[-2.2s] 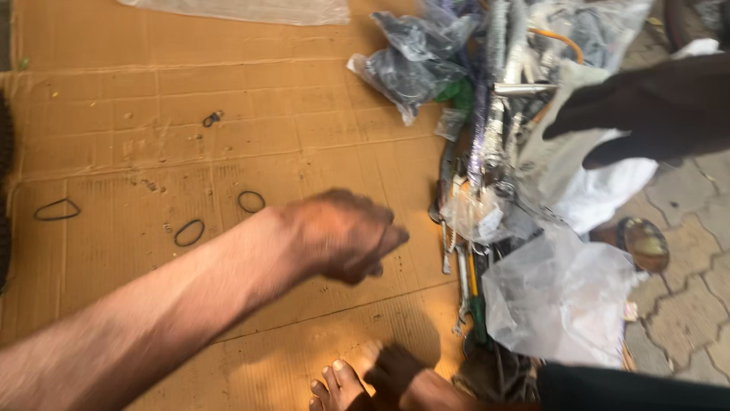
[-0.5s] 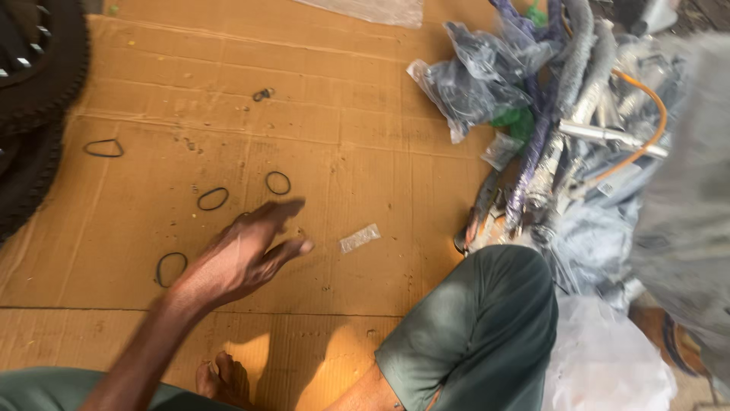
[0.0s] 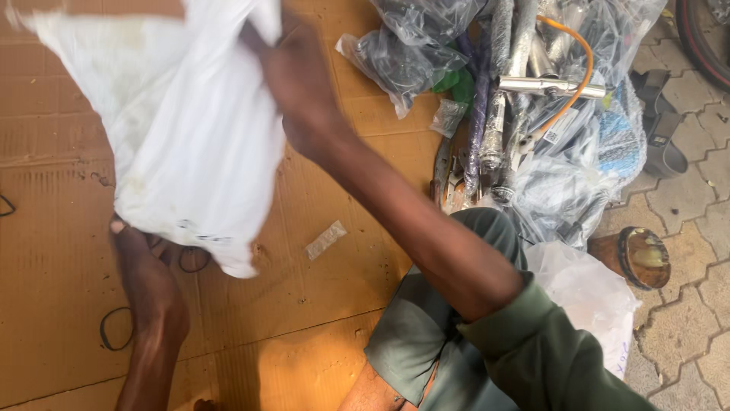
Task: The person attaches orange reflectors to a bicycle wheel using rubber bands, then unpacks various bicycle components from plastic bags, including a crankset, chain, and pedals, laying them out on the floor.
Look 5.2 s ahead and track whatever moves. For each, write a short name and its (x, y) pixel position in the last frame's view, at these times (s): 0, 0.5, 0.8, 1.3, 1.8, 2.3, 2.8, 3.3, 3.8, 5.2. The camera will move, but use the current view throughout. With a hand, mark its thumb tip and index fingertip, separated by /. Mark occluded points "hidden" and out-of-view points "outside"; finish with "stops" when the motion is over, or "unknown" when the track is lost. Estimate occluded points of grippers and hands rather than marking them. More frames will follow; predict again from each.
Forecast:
white woven sack: (182, 126) (159, 129) (162, 134) (166, 135) (178, 128) (136, 163) (110, 224) (53, 233) (63, 244) (104, 210)
milky white plastic bag: (582, 299) (564, 310) (575, 388) outside (549, 331) stops
clear printed crankset bag: (553, 205) (553, 205) (553, 205) (553, 205) (563, 242) (621, 250) (343, 149) (234, 203) stops
black crankset with chainring: hidden hidden hidden hidden (548, 243) (588, 266) (334, 176) (236, 230) stops
crankset in clear bag: hidden hidden hidden hidden hidden (629, 176) (336, 70) (215, 124) stops
clear bags of dark parts: (405, 48) (405, 48) (405, 48) (405, 48) (405, 48) (405, 48) (412, 38) (417, 33) (406, 52) outside
left hand: (134, 220)/(138, 204) (208, 224)/(121, 198) (197, 230)/(115, 207) (195, 232)/(117, 209) (215, 150)/(91, 93) (77, 177)/(55, 188) outside (193, 193)/(117, 151) (197, 190)/(123, 154) (215, 174)/(142, 146)
right hand: (236, 22)/(239, 15) (529, 179)/(527, 178) (526, 318)/(527, 290) (529, 365)/(517, 350) (563, 200)/(565, 201) (616, 189)/(623, 175) (395, 60)/(382, 65) (345, 61)/(384, 17) (429, 19)/(431, 25) outside

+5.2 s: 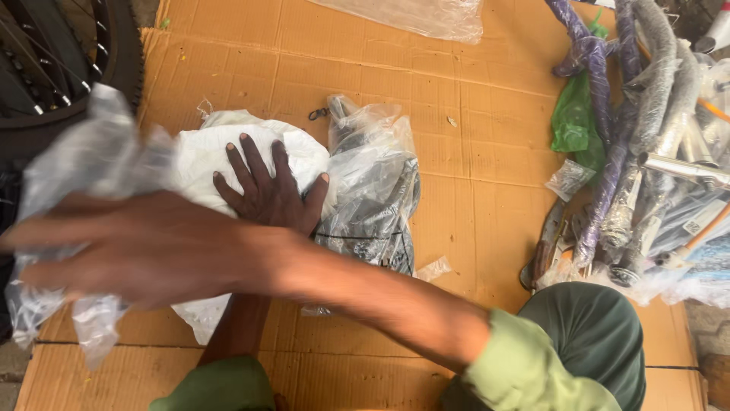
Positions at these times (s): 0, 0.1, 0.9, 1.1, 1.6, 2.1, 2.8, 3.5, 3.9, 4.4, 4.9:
white woven sack: (234, 194) (219, 228) (245, 216) stops
clear printed crankset bag: (367, 211) (367, 211) (403, 229) (397, 229) (400, 239) (424, 211) (395, 176) (377, 192) (370, 199) (374, 194) (359, 205)
black crankset with chainring: (365, 234) (365, 234) (401, 255) (398, 248) (399, 267) (425, 223) (402, 202) (387, 237) (381, 255) (381, 250) (368, 248)
clear bags of dark parts: (86, 205) (97, 217) stops
left hand: (325, 183)/(273, 144) (320, 181)/(270, 144) (347, 204)/(342, 200) (347, 203)/(340, 202) (377, 194)/(373, 198) (380, 226)/(379, 232) (393, 209)/(373, 187) (394, 166)/(376, 147) (402, 179)/(384, 154) (406, 183)/(383, 161) (393, 195)/(380, 178)
right hand: (104, 254)/(40, 263) (252, 205)/(232, 180) (411, 166)/(433, 146) (409, 196)/(405, 186) (381, 205)/(383, 202) (477, 154)/(480, 158) (429, 193)/(423, 197) (431, 173)/(417, 179) (391, 179)/(382, 175) (412, 170)/(403, 174) (434, 159)/(407, 148)

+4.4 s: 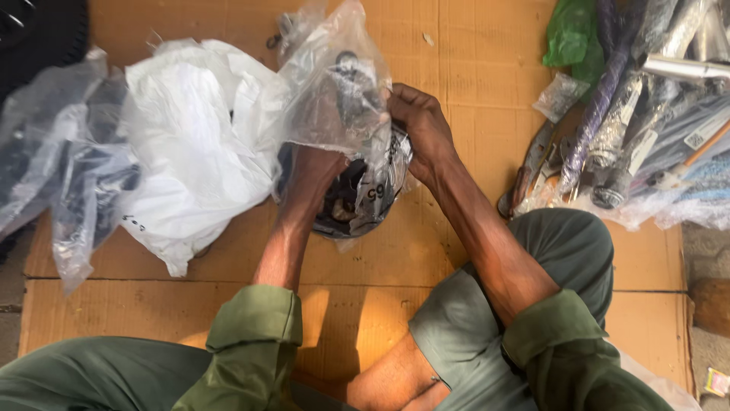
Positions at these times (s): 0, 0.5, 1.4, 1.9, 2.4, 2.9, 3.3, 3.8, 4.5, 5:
clear printed crankset bag: (342, 126) (327, 138) (387, 128) (342, 297) (319, 247) stops
black crankset with chainring: (348, 183) (338, 182) (325, 211) (224, 110) (359, 98) (477, 45) stops
black crank arm: hidden hidden hidden (188, 9) (396, 21) (522, 2) (531, 5) stops
green plastic sleeve: (568, 34) (568, 34) (568, 34) (568, 34) (568, 34) (568, 34) (568, 34) (568, 34) (576, 4) (582, 6)
left hand: (378, 113)/(353, 90) (367, 127)/(353, 110) (381, 164)/(375, 152) outside outside outside (391, 239)/(417, 159) (265, 280)/(273, 264) (259, 258)/(280, 241) (257, 261)/(281, 242)
right hand: (383, 98)/(373, 103) (394, 78)/(369, 69) (418, 69)/(416, 88) (339, 226)/(319, 207) (416, 123)/(477, 37) (489, 22)/(493, 23) (508, 41)/outside (545, 50)/(565, 52) (562, 40)/(557, 39) (604, 35)/(594, 35)

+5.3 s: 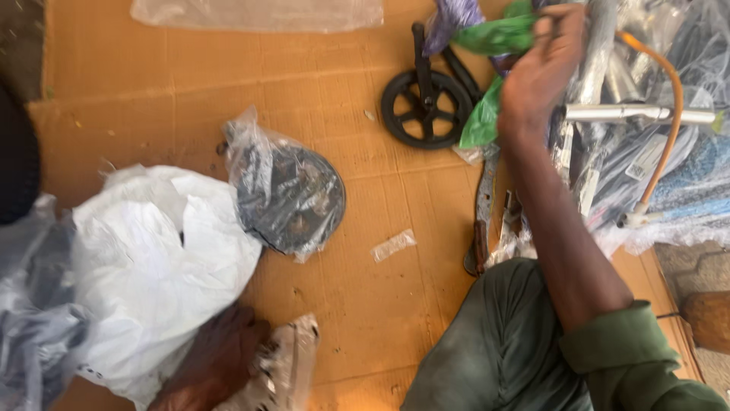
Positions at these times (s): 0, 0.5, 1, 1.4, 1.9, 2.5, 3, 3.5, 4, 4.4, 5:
long empty clear plastic bag: (257, 14) (257, 14) (257, 14) (257, 14) (296, 16) (260, 69) (210, 390) (141, 370) stops
purple wrapped handlebar: (456, 16) (456, 16) (440, 28) (342, 6) (128, 88) stops
green plastic sleeve: (496, 34) (235, 237) (263, 234) (255, 235) (259, 236) (264, 231) outside (240, 177) (339, 197) (349, 195) (310, 232)
left hand: (253, 361)/(268, 333) (275, 259)/(284, 256) (280, 260)/(292, 281) (255, 266)/(286, 283) (266, 271)/(296, 291) (267, 255)/(299, 273) (94, 259)/(167, 219) (247, 216)/(283, 218) (325, 250)/(341, 288) (324, 255)/(334, 303) (311, 243)/(312, 279)
right hand: (547, 22)/(535, 23) (349, 315)/(317, 299) (469, 82)/(489, 78) (327, 4)/outside (289, 29)/(284, 3) (355, 128)/(346, 117) (327, 410)/outside (342, 323)/(325, 315) (363, 146)/(353, 129) (384, 141)/(369, 151) (365, 188)/(345, 180)

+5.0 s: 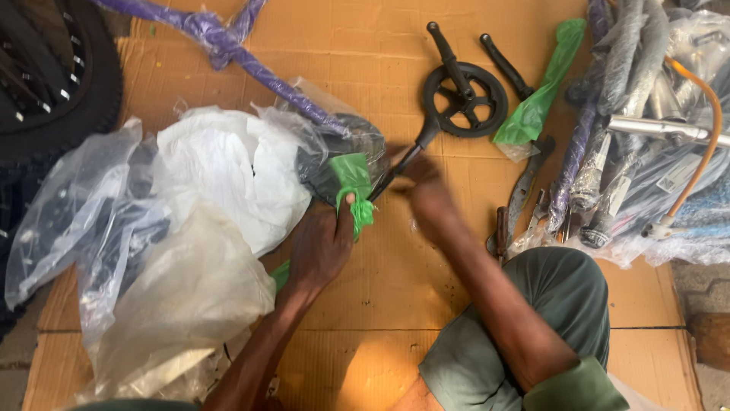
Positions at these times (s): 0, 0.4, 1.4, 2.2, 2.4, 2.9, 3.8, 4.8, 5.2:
black crankset with chainring: (465, 98) (465, 98) (465, 98) (451, 100) (452, 89) (494, 55) stops
black crank arm: (506, 65) (506, 65) (506, 65) (462, 65) (461, 57) (507, 44) stops
green plastic sleeve: (351, 194) (383, 206) (359, 174) (361, 169) (361, 170) (360, 171) (279, 267) stops
green plastic sleeve: (542, 91) (542, 91) (542, 91) (542, 91) (542, 91) (549, 78) (391, 119) (383, 170) (381, 205)
black kickstand: (405, 160) (475, 162) (553, 7) (550, 18) stops
left hand: (351, 204)/(344, 240) (386, 250)/(363, 251) (302, 258)/(304, 211) (306, 258)/(304, 216) (304, 258)/(303, 214) (302, 256)/(301, 215) (363, 205)/(370, 187) (344, 207)/(342, 243) (357, 215)/(352, 249)
right hand: (406, 165)/(387, 156) (478, 112)/(470, 122) (534, 62)/(535, 52) (445, 98)/(466, 79) (445, 81)/(463, 64) (497, 92)/(527, 69) (392, 203)/(384, 172) (441, 86)/(439, 99) (381, 147)/(369, 143)

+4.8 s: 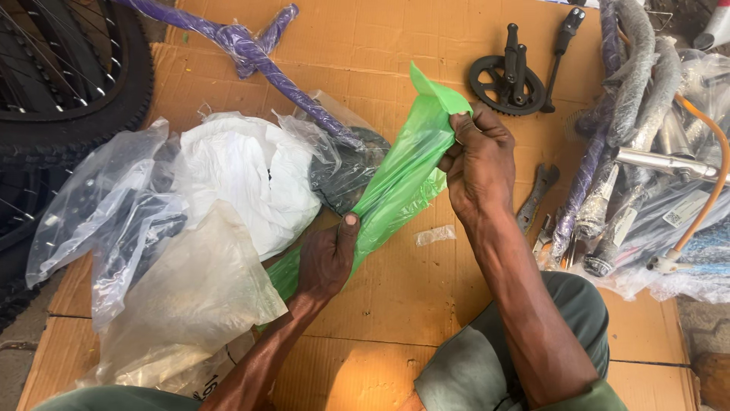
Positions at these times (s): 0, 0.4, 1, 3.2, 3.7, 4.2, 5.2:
green plastic sleeve: (285, 274) (285, 274) (285, 274) (285, 274) (285, 274) (356, 194) (171, 388)
green plastic sleeve: (394, 183) (388, 217) (371, 217) (415, 235) (414, 238) (433, 219) (297, 357)
black kickstand: hidden (460, 171) (430, 153) (558, 14) (565, 44) (560, 57) (560, 57)
left hand: (351, 218)/(346, 253) (364, 226)/(356, 260) (359, 215)/(352, 225) (324, 242)/(322, 235) (326, 246)/(322, 237) (329, 244)/(318, 237) (316, 195)/(316, 199)
right hand: (453, 107)/(451, 120) (391, 162)/(380, 157) (453, 134)/(437, 125) (612, 25)/(605, 20) (550, 113)/(530, 106) (342, 244)/(324, 210) (345, 236)/(352, 206)

